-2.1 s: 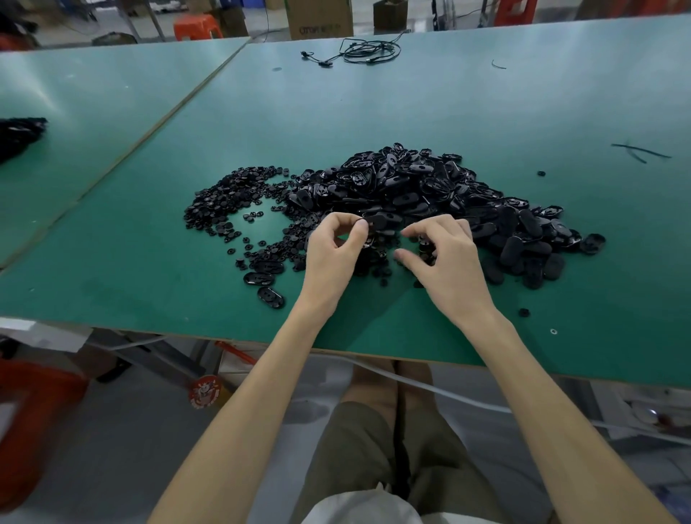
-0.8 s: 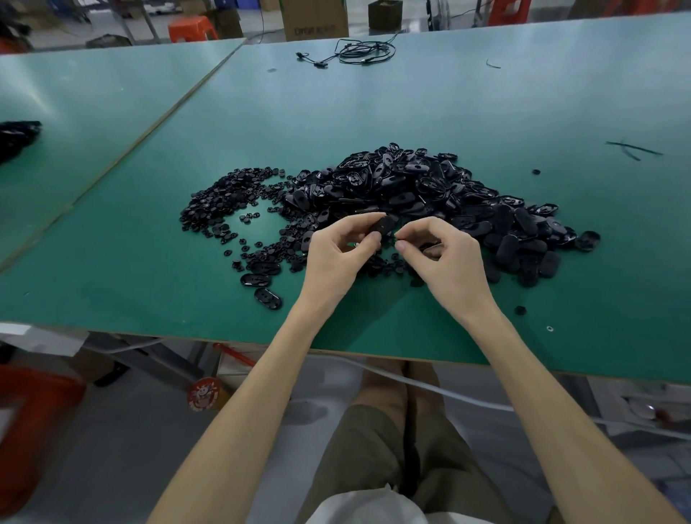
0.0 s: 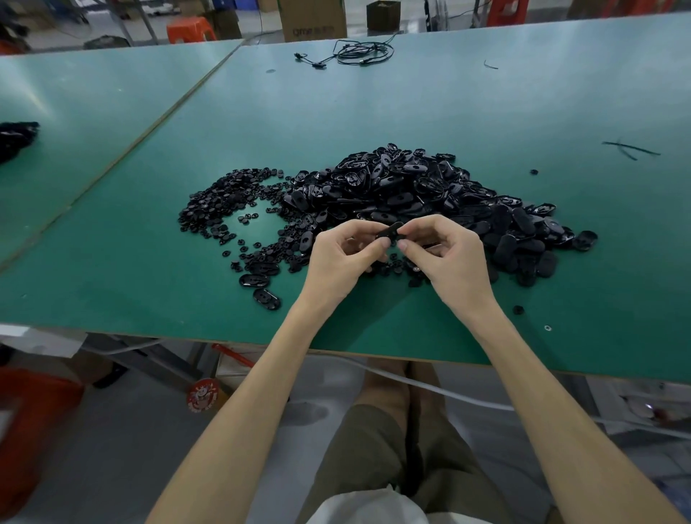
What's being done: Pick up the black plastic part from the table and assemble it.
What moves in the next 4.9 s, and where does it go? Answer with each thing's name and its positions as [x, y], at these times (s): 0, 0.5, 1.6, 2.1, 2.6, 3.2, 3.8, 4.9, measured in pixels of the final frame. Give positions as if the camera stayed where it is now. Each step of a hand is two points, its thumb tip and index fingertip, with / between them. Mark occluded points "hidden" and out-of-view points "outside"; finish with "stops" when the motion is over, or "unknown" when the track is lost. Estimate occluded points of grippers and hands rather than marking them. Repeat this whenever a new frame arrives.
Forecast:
black oval plastic shell: [389, 232] [370, 227] [391, 235] [392, 238] [394, 239] [394, 242] [390, 242] [400, 230]
left hand: [386, 243]/[387, 230] [365, 237]/[379, 209] [387, 244]/[383, 239] [393, 252]/[383, 241] [393, 252]/[385, 242] [394, 252]/[393, 240] [392, 250]/[387, 240] [382, 244]/[384, 226]
right hand: [401, 245]/[400, 236] [404, 239]/[406, 234] [403, 244]/[403, 241] [406, 245]/[405, 244] [403, 244]/[407, 238] [396, 249]/[403, 243] [399, 246]/[398, 239] [421, 230]/[414, 225]

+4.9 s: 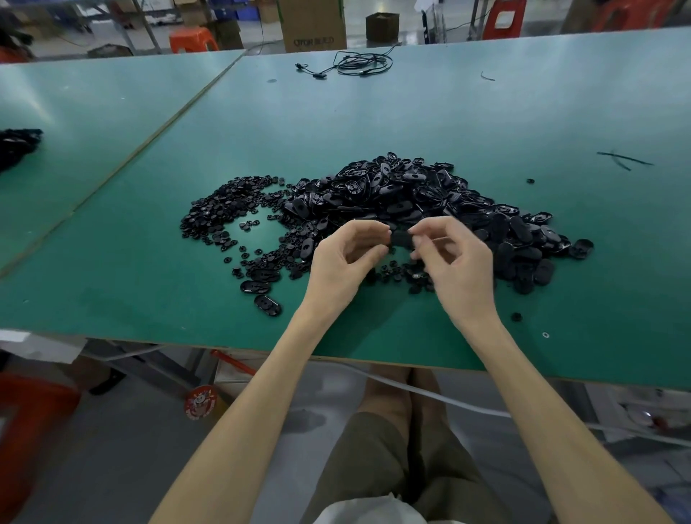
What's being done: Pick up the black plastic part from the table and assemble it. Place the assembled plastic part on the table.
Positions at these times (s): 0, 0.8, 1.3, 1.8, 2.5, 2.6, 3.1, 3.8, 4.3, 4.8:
black oval plastic shell: [401, 238] [477, 236] stops
black oval plastic shell: hidden [368, 246] [353, 232] [357, 235] [369, 232] [381, 234] [380, 239] [371, 235] [385, 241] [391, 245]
small black plastic button: hidden hidden [379, 274] [390, 261] [404, 239] [406, 240] [405, 239] [398, 244] stops
left hand: [382, 251]/[384, 233] [370, 263]/[380, 237] [355, 233]/[356, 225] [351, 220]/[376, 234] [369, 240]/[378, 232] [377, 242]/[377, 242] [375, 247]/[385, 239] [370, 239]/[374, 222] [374, 239]/[374, 235] [386, 250]/[388, 241]
right hand: [421, 238]/[414, 233] [412, 246]/[410, 230] [383, 275]/[387, 267] [391, 260]/[397, 260] [408, 245]/[407, 231] [408, 244]/[410, 234] [408, 244]/[408, 235] [398, 250]/[400, 243] [398, 252]/[402, 245] [400, 251]/[404, 247]

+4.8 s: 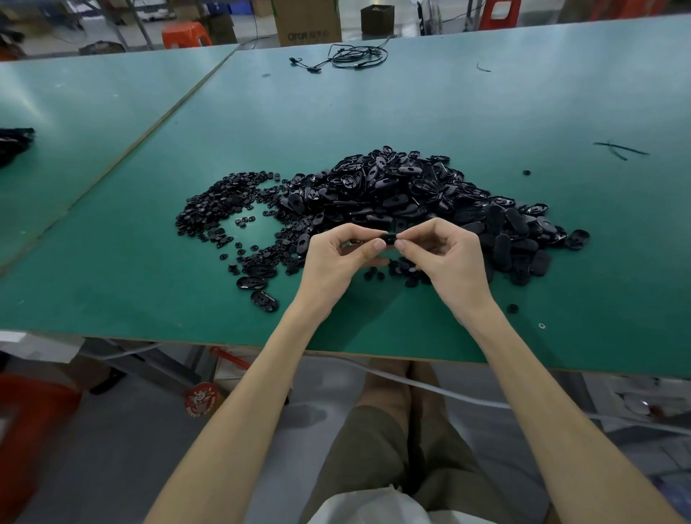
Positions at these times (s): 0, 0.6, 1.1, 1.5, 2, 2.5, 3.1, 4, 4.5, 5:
black oval plastic shell: [387, 239] [388, 242] [387, 240] [385, 243] [382, 248] [378, 252] [387, 248] [481, 205] stops
black oval plastic shell: hidden hidden hidden hidden hidden hidden hidden [417, 237] [413, 239] [400, 228]
left hand: [382, 244]/[383, 235] [386, 251]/[384, 244] [382, 244]/[385, 240] [384, 245]/[387, 250] [387, 254]/[385, 243] [383, 259]/[381, 247] [382, 250]/[379, 239] [375, 251]/[379, 239] [370, 248]/[381, 240] [360, 230]/[369, 223]
right hand: [396, 245]/[400, 241] [397, 246]/[401, 242] [393, 245]/[405, 231] [391, 249]/[401, 243] [390, 249]/[395, 246] [386, 255]/[393, 251] [396, 252]/[387, 247] [413, 243]/[415, 222] [408, 250]/[413, 239] [414, 235]/[412, 224]

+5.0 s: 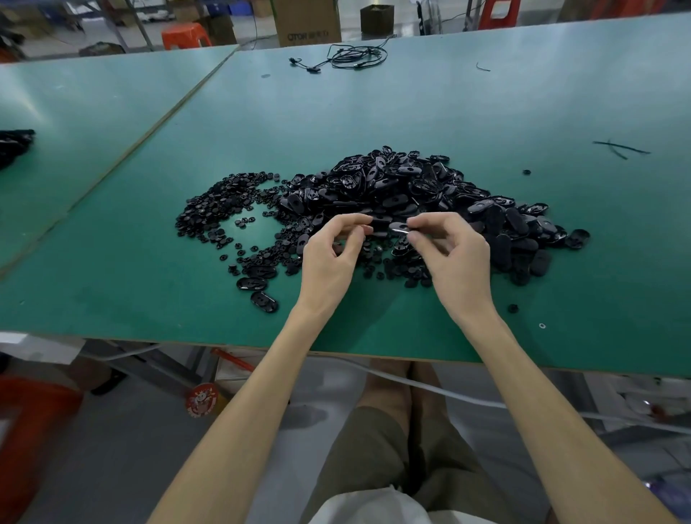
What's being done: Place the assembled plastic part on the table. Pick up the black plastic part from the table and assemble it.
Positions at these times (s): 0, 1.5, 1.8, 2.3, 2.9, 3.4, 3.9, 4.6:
black oval plastic shell: [399, 228] [378, 239] [376, 238] [377, 240] [377, 236] [375, 234] [380, 233] [382, 241]
left hand: [359, 231]/[369, 223] [362, 237]/[373, 227] [357, 234]/[369, 227] [372, 245]/[375, 231] [369, 239]/[378, 227] [374, 240]/[379, 224] [371, 239]/[367, 231] [371, 250]/[380, 233]
right hand: [414, 235]/[411, 224] [401, 252]/[396, 230] [396, 252]/[396, 232] [398, 251]/[394, 234] [403, 246]/[394, 233] [395, 250]/[386, 232] [403, 244]/[402, 237] [397, 249]/[391, 245]

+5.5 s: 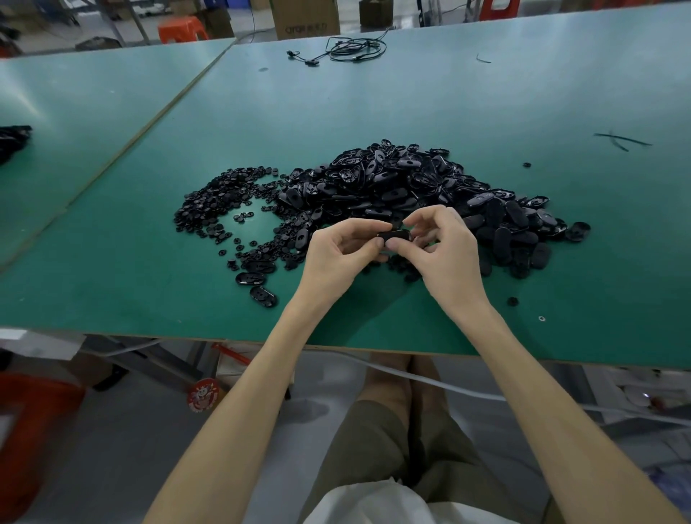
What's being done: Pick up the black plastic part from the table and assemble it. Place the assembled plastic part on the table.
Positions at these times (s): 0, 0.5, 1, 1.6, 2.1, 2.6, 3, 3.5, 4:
black oval plastic shell: hidden hidden hidden hidden hidden [401, 248] [367, 228] [365, 227] [376, 231]
small black plastic button: hidden hidden hidden hidden hidden hidden hidden [381, 260] [399, 233]
left hand: [378, 244]/[383, 230] [386, 246]/[389, 231] [385, 245]/[385, 234] [380, 248]/[380, 239] [370, 238]/[376, 219] [392, 252]/[407, 232] [361, 222]/[368, 219] [364, 229]/[368, 210] [369, 231]/[367, 224]
right hand: [389, 242]/[406, 227] [392, 243]/[396, 234] [392, 241]/[392, 234] [391, 244]/[389, 234] [418, 226]/[406, 218] [452, 223]/[469, 184] [391, 250]/[391, 240] [386, 259]/[386, 256] [403, 228]/[399, 235]

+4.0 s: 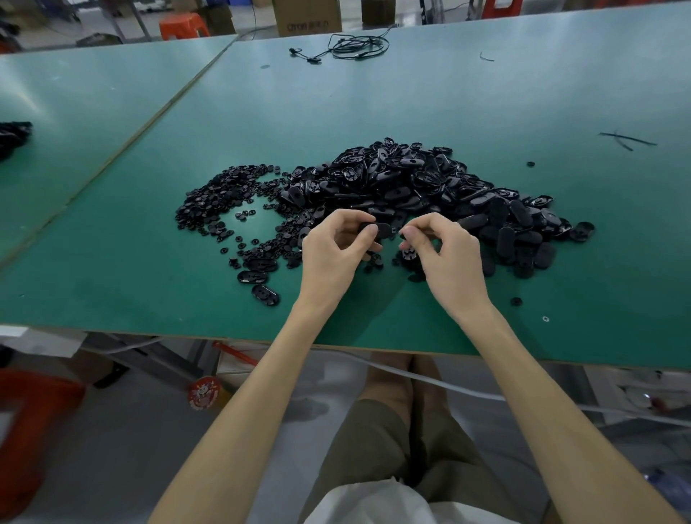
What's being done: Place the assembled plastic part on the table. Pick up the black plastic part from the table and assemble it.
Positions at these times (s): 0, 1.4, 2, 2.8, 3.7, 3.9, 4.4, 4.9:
black oval plastic shell: [379, 230] [390, 230] [392, 234] [394, 238] [377, 245] [384, 241] [409, 222] [481, 195]
left hand: [372, 230]/[370, 223] [377, 230]/[380, 220] [379, 234]/[384, 226] [384, 239]/[389, 231] [381, 252]/[382, 241] [385, 247]/[386, 237] [402, 229]/[404, 219] [459, 205]/[471, 191]
right hand: [407, 227]/[402, 234] [405, 233]/[405, 227] [400, 237]/[403, 232] [395, 241]/[403, 233] [389, 249]/[393, 245] [397, 244]/[398, 239] [421, 224]/[419, 211] [452, 273]/[445, 258]

